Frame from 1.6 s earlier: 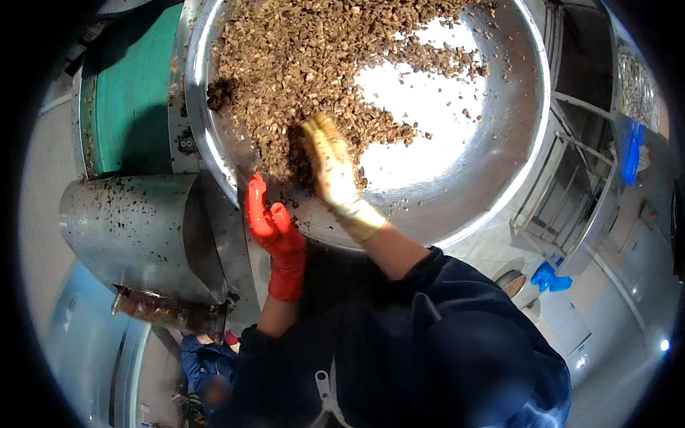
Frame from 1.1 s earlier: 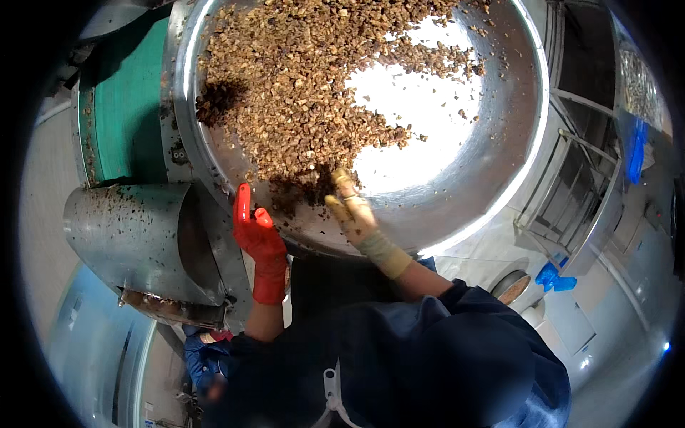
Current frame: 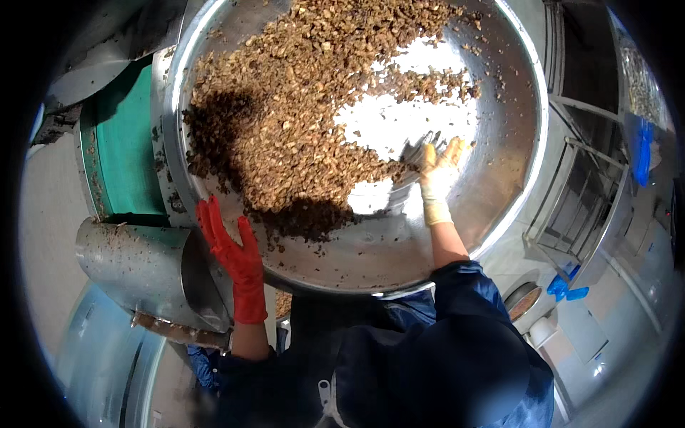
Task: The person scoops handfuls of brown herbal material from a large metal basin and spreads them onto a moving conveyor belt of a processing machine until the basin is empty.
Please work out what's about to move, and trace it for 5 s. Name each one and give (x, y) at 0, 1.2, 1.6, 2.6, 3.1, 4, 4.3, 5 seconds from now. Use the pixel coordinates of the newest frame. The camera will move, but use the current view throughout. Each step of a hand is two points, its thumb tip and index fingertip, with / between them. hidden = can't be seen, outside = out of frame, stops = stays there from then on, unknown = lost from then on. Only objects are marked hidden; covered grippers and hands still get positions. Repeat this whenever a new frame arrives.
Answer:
brown chopped herbal material: (294, 123) (291, 89) (292, 83) (289, 92) (291, 81) (282, 102) (273, 112) (128, 161)
left hand: (242, 217)/(215, 197) (237, 220)/(220, 198) (239, 218)/(222, 195) (245, 211)/(227, 189) (244, 212)/(228, 189) (250, 202)/(263, 172) (233, 187)/(242, 149) (124, 221)/(138, 185)
right hand: (424, 150)/(450, 141) (338, 62)/(352, 38) (328, 103)/(350, 72) (311, 210)/(326, 188) (409, 96)/(427, 74) (326, 35)/(313, 39) (301, 88)/(289, 70) (131, 65)/(151, 74)

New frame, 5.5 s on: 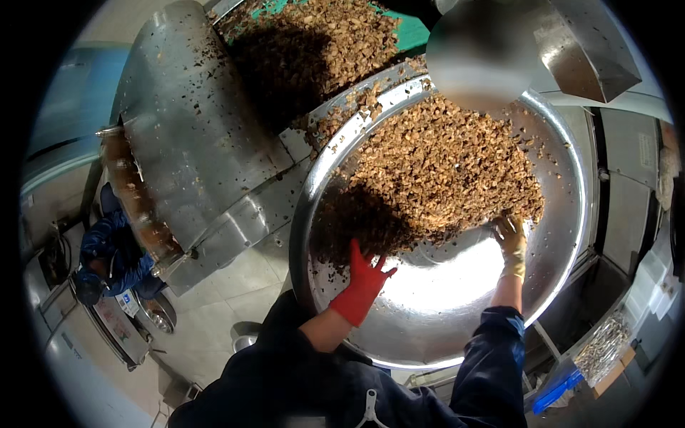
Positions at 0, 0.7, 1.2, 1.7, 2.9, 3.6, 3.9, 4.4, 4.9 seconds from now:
brown chopped herbal material: (433, 171) (418, 167) (414, 167) (414, 167) (414, 167) (440, 143) (425, 142) (417, 140) (386, 170)
left hand: (351, 238)/(365, 240) (343, 169)/(375, 150) (261, 67)/(283, 61) (349, 250)/(364, 255) (265, 68)/(292, 60) (340, 179)/(358, 173) (344, 166)/(367, 167) (359, 150)/(392, 135) (248, 70)/(279, 65)
right hand: (522, 217)/(508, 213) (465, 147)/(454, 139) (435, 10)/(418, 29) (468, 252)/(449, 251) (455, 35)/(426, 38) (512, 181)/(508, 172) (460, 151)/(449, 156) (472, 148)/(450, 134) (423, 42)/(454, 36)

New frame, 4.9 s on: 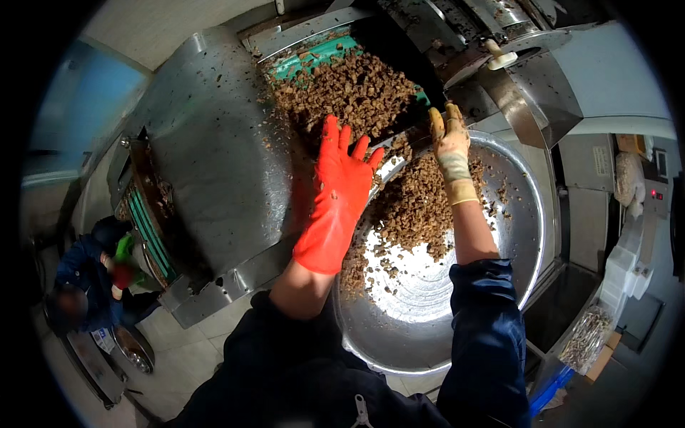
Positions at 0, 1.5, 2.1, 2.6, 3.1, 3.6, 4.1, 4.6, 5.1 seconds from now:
brown chopped herbal material: (415, 203) (409, 190) (397, 149) (432, 181) (425, 179) (378, 184) (349, 91) (421, 221) (421, 221)
left hand: (328, 121)/(330, 118) (362, 215)/(378, 220) (370, 161)/(390, 150) (354, 233)/(354, 221) (353, 249)/(357, 249) (367, 191)/(380, 179) (327, 95)/(320, 86) (309, 141)/(314, 121) (379, 197)/(380, 175)
right hand: (430, 111)/(447, 104) (442, 215)/(436, 209) (454, 141)/(434, 132) (477, 239)/(481, 232) (466, 177)/(484, 172) (423, 173)/(413, 161) (407, 118)/(420, 109) (324, 117)/(323, 114) (440, 252)/(457, 253)

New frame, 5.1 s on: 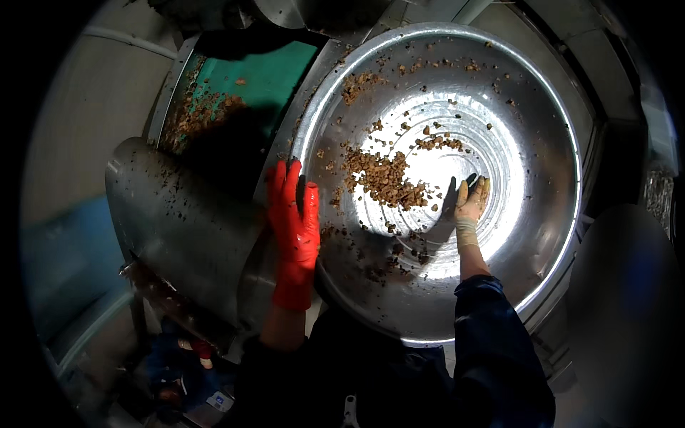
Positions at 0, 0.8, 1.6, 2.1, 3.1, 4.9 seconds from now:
brown chopped herbal material: (383, 178) (241, 109) (350, 177) stops
left hand: (310, 188)/(296, 165) (285, 190)/(262, 172) (308, 191)/(274, 167) (307, 189)/(273, 168) (296, 193)/(268, 167) (288, 187)/(264, 164)
right hand: (454, 182)/(475, 174) (264, 115)/(269, 83) (353, 70)/(369, 53) (447, 146)/(452, 135) (541, 75)/(525, 55) (503, 129)/(497, 119)

